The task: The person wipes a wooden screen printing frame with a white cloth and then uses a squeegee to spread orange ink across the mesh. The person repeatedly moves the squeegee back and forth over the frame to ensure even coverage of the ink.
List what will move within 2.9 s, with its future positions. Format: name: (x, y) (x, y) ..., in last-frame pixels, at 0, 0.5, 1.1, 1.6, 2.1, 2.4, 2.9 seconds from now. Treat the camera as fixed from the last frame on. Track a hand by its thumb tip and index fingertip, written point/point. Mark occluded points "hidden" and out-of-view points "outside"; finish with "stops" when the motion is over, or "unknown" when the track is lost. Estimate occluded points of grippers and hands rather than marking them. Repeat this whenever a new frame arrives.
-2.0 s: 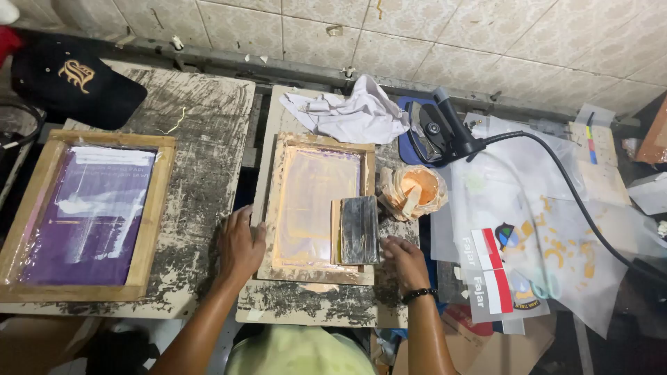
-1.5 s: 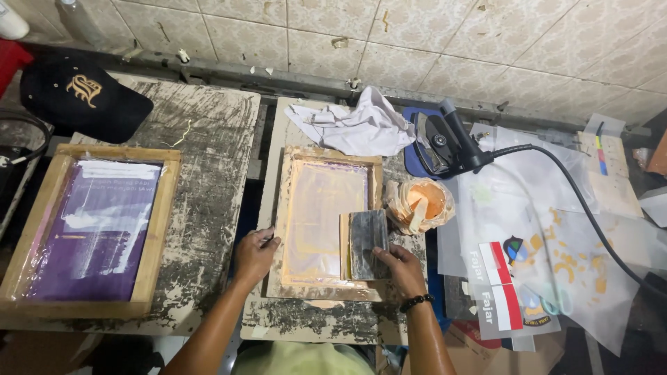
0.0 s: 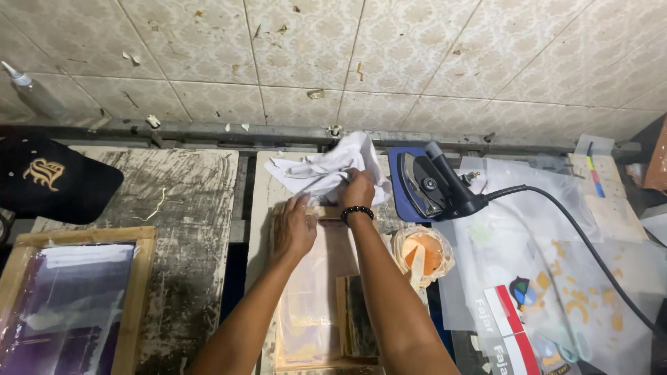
white cloth: (329, 172) (333, 199) (283, 340) outside (197, 352) (196, 317) (183, 263)
left hand: (312, 217)/(310, 194) (312, 169)/(315, 153) (275, 280)/(264, 302) (236, 348)/(232, 319) (185, 350)/(207, 329) (189, 295)/(173, 301) (208, 280)/(153, 251)
right hand: (344, 184)/(344, 176) (315, 162)/(310, 163) (284, 269)/(275, 247) (249, 311)/(257, 327) outside/(209, 334) outside (385, 373)/(375, 369)

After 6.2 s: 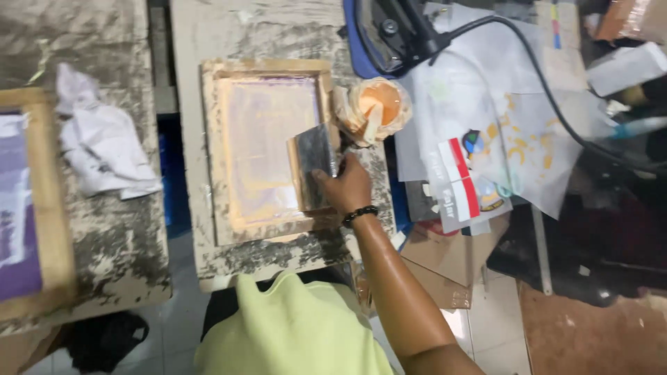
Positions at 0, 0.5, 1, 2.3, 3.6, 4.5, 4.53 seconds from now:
metal-handled squeegee: (314, 169) (284, 173) (256, 148) (245, 125) (254, 206) (241, 123) (244, 123)
right hand: (311, 171)/(334, 161) (289, 178)/(302, 170) (270, 149)/(251, 138) (265, 123)/(244, 116) (269, 214)/(260, 204) (259, 130)/(249, 127) (258, 129)/(249, 126)

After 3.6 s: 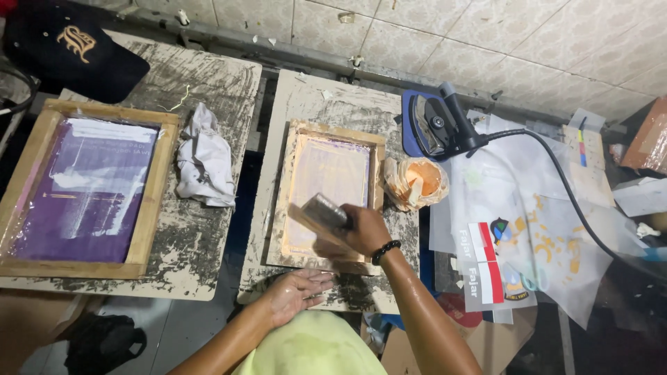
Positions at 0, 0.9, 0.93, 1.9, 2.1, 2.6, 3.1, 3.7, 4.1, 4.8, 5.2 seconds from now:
metal-handled squeegee: (327, 218) (333, 153) (333, 154) (333, 150) (324, 173) (339, 165) (334, 197) (336, 168) (344, 159) (337, 195) (333, 199)
left hand: (319, 284)/(327, 269) (288, 230)/(288, 220) (284, 225)/(283, 209) (276, 220)/(284, 196) stops
right hand: (338, 228)/(333, 218) (345, 163)/(338, 158) (344, 162)/(337, 157) (344, 158)/(338, 155) (338, 179)/(331, 176) (353, 175)/(348, 171) (350, 207)/(341, 200) (348, 181)/(343, 171) (356, 167)/(348, 161) (350, 200)/(343, 197) (344, 203)/(336, 198)

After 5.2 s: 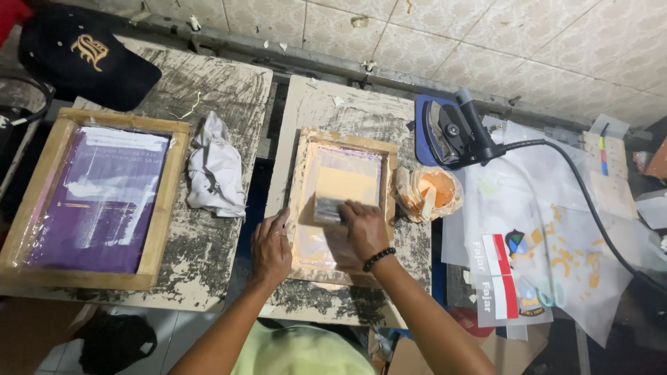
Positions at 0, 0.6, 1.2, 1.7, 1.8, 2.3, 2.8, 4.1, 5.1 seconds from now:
metal-handled squeegee: (339, 211) (342, 179) (346, 162) (329, 178) (327, 189) (329, 233) (345, 157) (334, 230) (333, 215)
right hand: (351, 216)/(343, 211) (355, 184)/(349, 180) (358, 174)/(353, 166) (347, 185)/(339, 181) (345, 194)/(337, 193) (345, 229)/(340, 232) (361, 169)/(356, 165) (351, 239)/(350, 229) (344, 224)/(339, 210)

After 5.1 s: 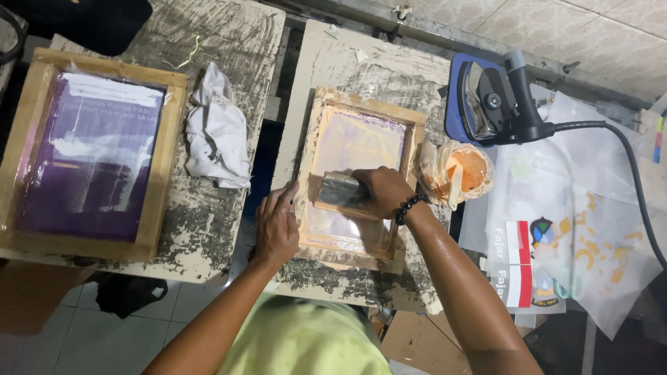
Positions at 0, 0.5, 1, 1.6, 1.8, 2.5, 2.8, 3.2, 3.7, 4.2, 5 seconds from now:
metal-handled squeegee: (345, 194) (357, 135) (365, 120) (351, 167) (361, 155) (348, 203) (360, 150) (361, 158) (353, 165) (360, 152) (363, 136)
right hand: (357, 205)/(352, 188) (373, 146)/(369, 129) (385, 134)/(382, 123) (367, 171)/(358, 170) (377, 156)/(371, 160) (364, 208)/(359, 205) (371, 160)/(364, 154) (376, 167)/(368, 163) (375, 177)/(364, 172) (374, 167)/(365, 158) (380, 152)/(375, 147)

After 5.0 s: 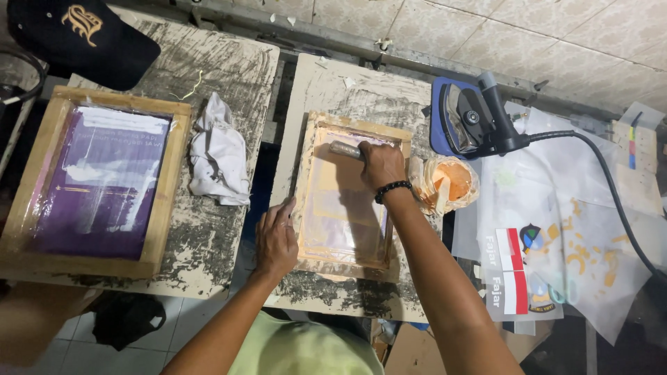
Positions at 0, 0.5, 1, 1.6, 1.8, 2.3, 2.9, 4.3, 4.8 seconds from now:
metal-handled squeegee: (353, 152) (349, 201) (348, 140) (343, 223) (352, 207) (338, 220) (349, 153) (354, 171) (355, 158)
right hand: (370, 166)/(365, 161) (366, 207)/(363, 204) (361, 153)/(356, 147) (361, 218)/(360, 223) (371, 218)/(365, 213) (354, 231)/(344, 214) (364, 162)/(354, 138) (364, 178)/(356, 172) (368, 166)/(364, 163)

